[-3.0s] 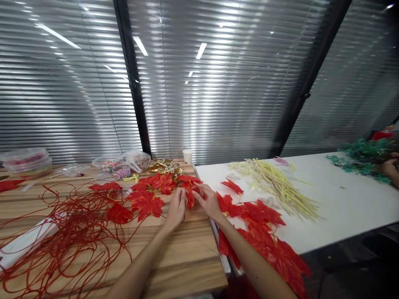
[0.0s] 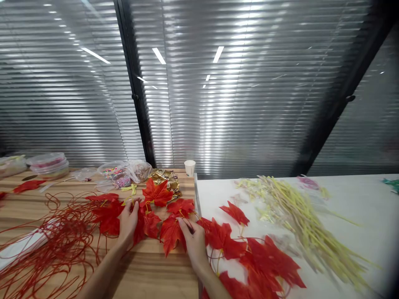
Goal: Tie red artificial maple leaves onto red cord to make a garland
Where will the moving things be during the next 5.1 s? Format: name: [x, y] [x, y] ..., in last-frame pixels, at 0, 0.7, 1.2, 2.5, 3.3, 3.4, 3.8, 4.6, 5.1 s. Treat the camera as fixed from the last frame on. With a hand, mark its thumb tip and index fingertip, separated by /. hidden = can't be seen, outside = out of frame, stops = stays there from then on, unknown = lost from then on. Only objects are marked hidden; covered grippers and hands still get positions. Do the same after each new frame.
red maple leaf sprig: [176, 223] [174, 226] [174, 225] [173, 234] stops
red maple leaf sprig: [150, 206] [135, 200] [132, 213] [137, 216] stops
left hand: [137, 202]/[139, 198] [120, 201]/[125, 198] [118, 198]/[126, 196] [175, 226]/[176, 230] [175, 226]/[181, 228] [174, 226]/[180, 228] stops
right hand: [181, 220]/[175, 220] [180, 223]/[178, 223] [180, 224]/[178, 223] [179, 230]/[178, 236] stops

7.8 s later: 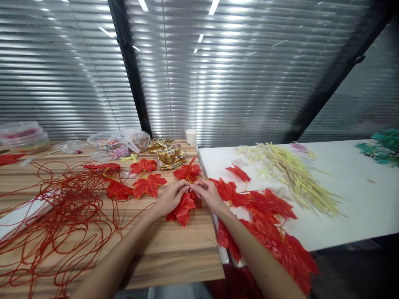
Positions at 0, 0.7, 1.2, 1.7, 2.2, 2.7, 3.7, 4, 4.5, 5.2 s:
left hand: [188, 187]/[192, 191] [189, 189]/[190, 195] [188, 190]/[189, 197] [188, 192]/[193, 195] [188, 193]/[193, 196] [187, 194]/[193, 197] [186, 195]/[190, 199] stops
right hand: [192, 186]/[192, 191] [190, 187]/[192, 192] [189, 187]/[192, 194] [189, 188]/[191, 194] [189, 188]/[192, 195] [189, 189]/[194, 197] stops

